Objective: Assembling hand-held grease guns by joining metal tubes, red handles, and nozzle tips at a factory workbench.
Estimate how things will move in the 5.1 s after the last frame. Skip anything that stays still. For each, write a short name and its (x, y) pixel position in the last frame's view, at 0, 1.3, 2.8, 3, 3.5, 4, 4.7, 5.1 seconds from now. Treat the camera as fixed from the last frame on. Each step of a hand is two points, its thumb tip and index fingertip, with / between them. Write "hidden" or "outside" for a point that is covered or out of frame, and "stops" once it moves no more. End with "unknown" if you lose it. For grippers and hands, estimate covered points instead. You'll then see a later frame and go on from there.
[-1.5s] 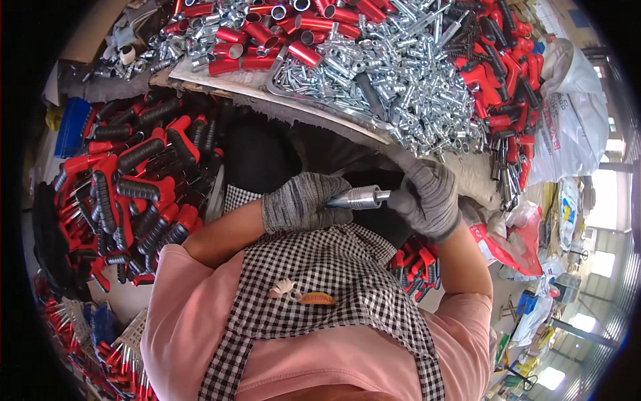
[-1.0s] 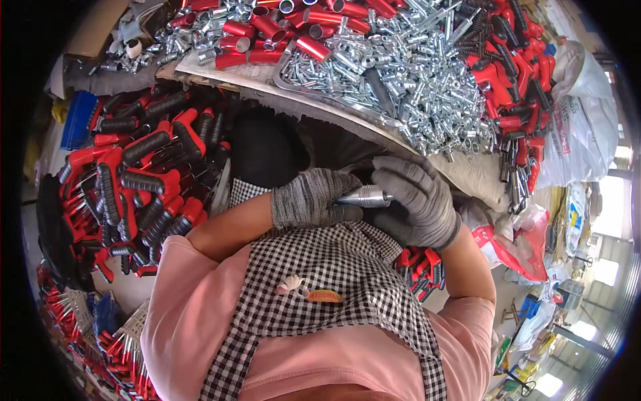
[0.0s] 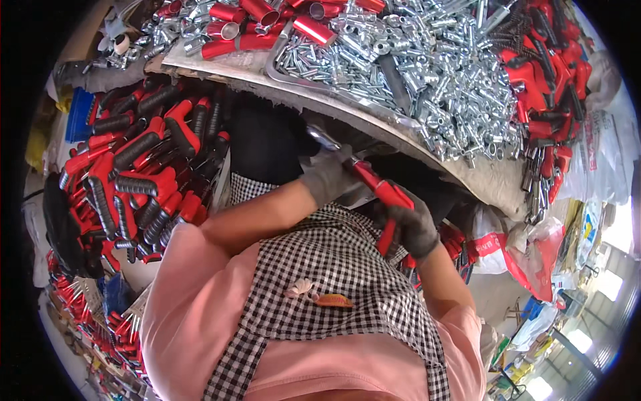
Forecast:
grease gun with red handle: (369, 177) hidden (449, 271) (437, 268) (435, 258) hidden hidden hidden
silver nozzle tip: (311, 129) hidden (435, 194) hidden hidden hidden hidden hidden
steel barrel tube: hidden hidden hidden hidden hidden hidden (554, 148) (520, 192)
left hand: (346, 149)/(351, 151) (352, 196)/(351, 173) (423, 183)/(424, 168) (392, 217)/(399, 200) (395, 213)/(393, 207) (379, 186)/(378, 174) (419, 41)/(411, 20) outside
right hand: (389, 209)/(382, 187) (354, 160)/(358, 145) (452, 317)/(458, 289) (430, 282)/(439, 271) (434, 254)/(443, 249) (512, 141)/(517, 133) (551, 158)/(553, 156) (514, 202)/(520, 183)

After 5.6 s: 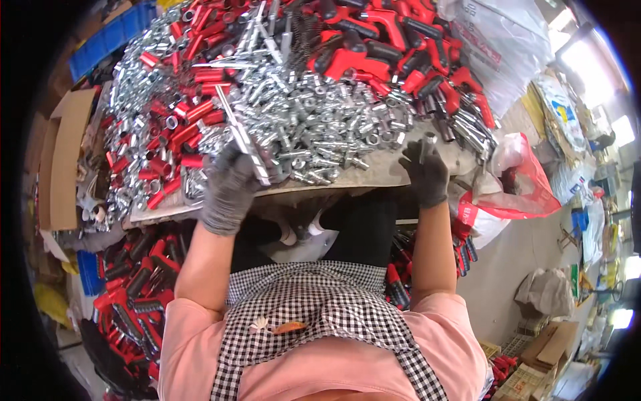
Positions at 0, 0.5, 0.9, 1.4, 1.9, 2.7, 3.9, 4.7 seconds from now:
steel barrel tube: (429, 148) (347, 207) (322, 247) (310, 259) (307, 247) (308, 218) (304, 223) (313, 243)
silver plunger rod: (243, 137) (288, 242) (298, 235) (293, 239) (237, 229) (278, 209) (270, 222) hidden
left hand: (247, 153)/(256, 143) (298, 242)/(295, 212) (307, 251)/(308, 230) (297, 246)/(302, 243) (286, 254)/(288, 233) (156, 110)/(141, 105) (245, 237)/(248, 208) (290, 256)/(292, 231)
right hand: (428, 152)/(421, 143) (323, 224)/(317, 211) (311, 248)/(300, 224) (307, 260)/(295, 229) (298, 260)/(296, 234) (329, 217)/(331, 215) (314, 236)/(311, 220) (308, 260)/(302, 222)

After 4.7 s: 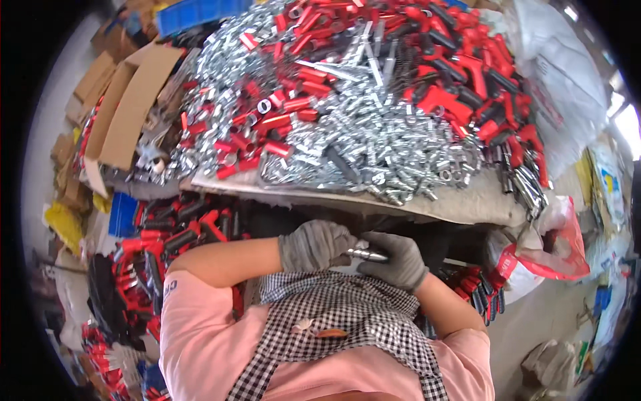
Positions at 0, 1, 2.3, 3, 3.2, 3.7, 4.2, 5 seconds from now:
steel barrel tube: (371, 256) (464, 255) (375, 268) (374, 247) (386, 252) (381, 262) (374, 265) (367, 272)
chrome slotted outer tube: hidden hidden (330, 254) (344, 230) (356, 235) (363, 255) (359, 259) (348, 261)
left hand: (346, 262)/(354, 240) (523, 207)/(531, 195) (325, 224)/(318, 245) (336, 177)/(339, 161) (343, 167)/(342, 157) (359, 230)/(358, 230) (353, 232)/(352, 231) (342, 270)/(339, 249)
right hand: (362, 270)/(366, 234) (460, 266)/(463, 253) (362, 278)/(366, 261) (356, 255)/(359, 243) (369, 259)/(372, 244) (361, 274)/(364, 255) (353, 276)/(363, 239) (354, 277)/(361, 251)

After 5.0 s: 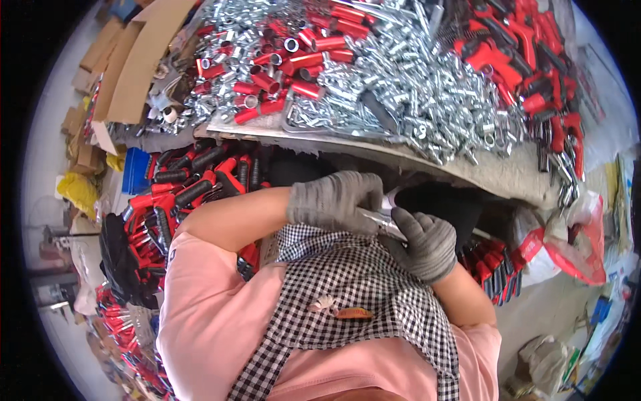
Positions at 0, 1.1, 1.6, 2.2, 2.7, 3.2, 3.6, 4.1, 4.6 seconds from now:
steel barrel tube: (400, 236) (398, 214) (403, 203) (402, 208) (375, 211) (361, 227) (360, 245) hidden hidden
chrome slotted outer tube: (381, 222) (369, 186) (387, 164) (384, 165) (359, 176) (364, 190) (362, 225) hidden hidden
red metal sleeve: hidden hidden (335, 94) (343, 112) (336, 134) (359, 152) (361, 190) (386, 203) (364, 160)
left hand: (373, 232)/(371, 207) (332, 41)/(333, 28) (310, 79)/(345, 85) (332, 108)/(352, 93) (326, 133)/(347, 114) (353, 166)/(378, 162) (355, 208)/(377, 203) (393, 231)/(399, 220) (369, 189)/(377, 177)
right hand: (384, 239)/(396, 211) (390, 225)/(392, 193) (406, 218)/(392, 196) (405, 225)/(388, 202) (386, 224)/(361, 203) (368, 215)/(348, 204) (372, 244)/(369, 231) (393, 206)/(385, 184) (455, 40)/(478, 26)

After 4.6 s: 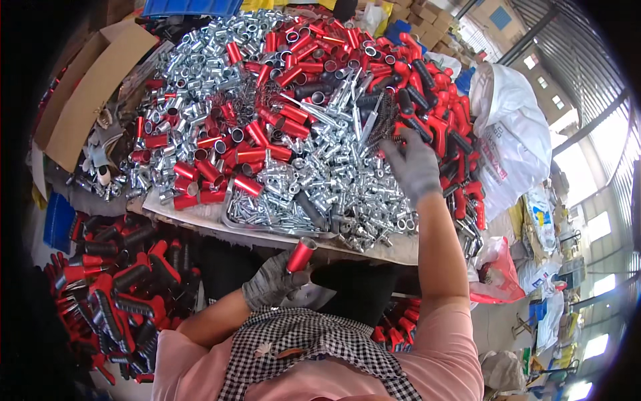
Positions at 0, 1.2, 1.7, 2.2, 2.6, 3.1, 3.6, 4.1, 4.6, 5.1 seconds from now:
steel barrel tube: hidden hidden hidden hidden hidden hidden (236, 258) (235, 251) (234, 243) (237, 231)
red metal sleeve: (301, 255) (307, 274) (329, 274) (321, 282) (319, 276) (318, 328) (318, 288) (315, 291) (322, 279) (316, 282)
black coil spring: hidden (338, 271) (353, 267) (347, 274) (349, 279) hidden hidden hidden hidden hidden
red pistol-grip handle: hidden (485, 199) (485, 199) (474, 200) (431, 283) (372, 322) (356, 312) (365, 318) (361, 316) (369, 311)
left hand: (311, 281)/(311, 267) (317, 296)/(311, 276) (333, 290)/(326, 270) (329, 299)/(316, 282) (306, 286)/(307, 265) (302, 350)/(299, 339) (293, 286)/(293, 272) (291, 297)/(294, 281) (290, 283)/(294, 267) (290, 297)/(297, 276)
right hand: (385, 148)/(404, 132) (346, 278)/(336, 259) (415, 232)/(422, 211) (457, 209)/(459, 205) (438, 281)/(417, 260) (364, 330)/(348, 328) (344, 316)/(335, 288) (352, 314)/(342, 286) (351, 307)/(337, 287) (353, 305)/(345, 283)

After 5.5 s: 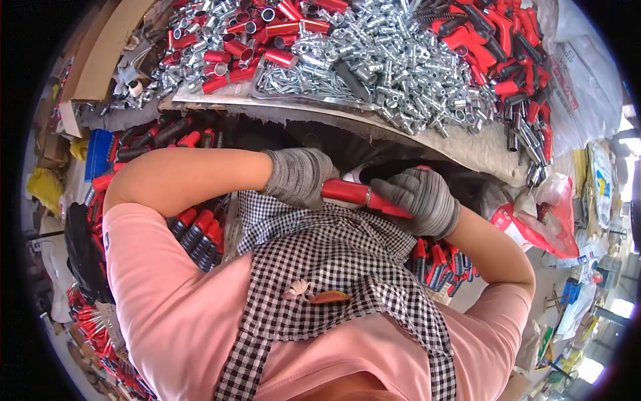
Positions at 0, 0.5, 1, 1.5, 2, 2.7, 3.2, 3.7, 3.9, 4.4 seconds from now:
steel barrel tube: (262, 84) (266, 68) (265, 73) (264, 79) (264, 85) (269, 144) (252, 113) (233, 78) (244, 104) (301, 133)
chrome slotted outer tube: hidden hidden hidden hidden hidden hidden hidden (252, 110) (262, 123) (287, 153)
red metal sleeve: (346, 191) (335, 155) (349, 148) (342, 178) (354, 152) (351, 179) (337, 196) (268, 149) (232, 180) (258, 189)
red pistol-grip handle: (395, 205) (359, 217) (399, 176) (389, 192) (383, 187) (389, 198) (378, 195) (280, 192) (201, 188) (232, 193)
left hand: (316, 209)/(319, 200) (314, 132)/(320, 121) (317, 153)/(321, 130) (318, 189)/(315, 178) (329, 130)/(341, 114) (325, 176)/(327, 159) (306, 204)/(316, 192) (217, 100)/(232, 82) (227, 125)/(260, 126) (291, 143)/(309, 154)
right hand: (388, 213)/(373, 189) (367, 181)/(331, 181) (378, 183)/(385, 150) (379, 205)/(370, 170) (379, 186)/(367, 164) (379, 208)/(375, 188) (375, 206)/(362, 183) (289, 211)/(282, 168) (289, 153)/(285, 111) (332, 76)/(326, 63)

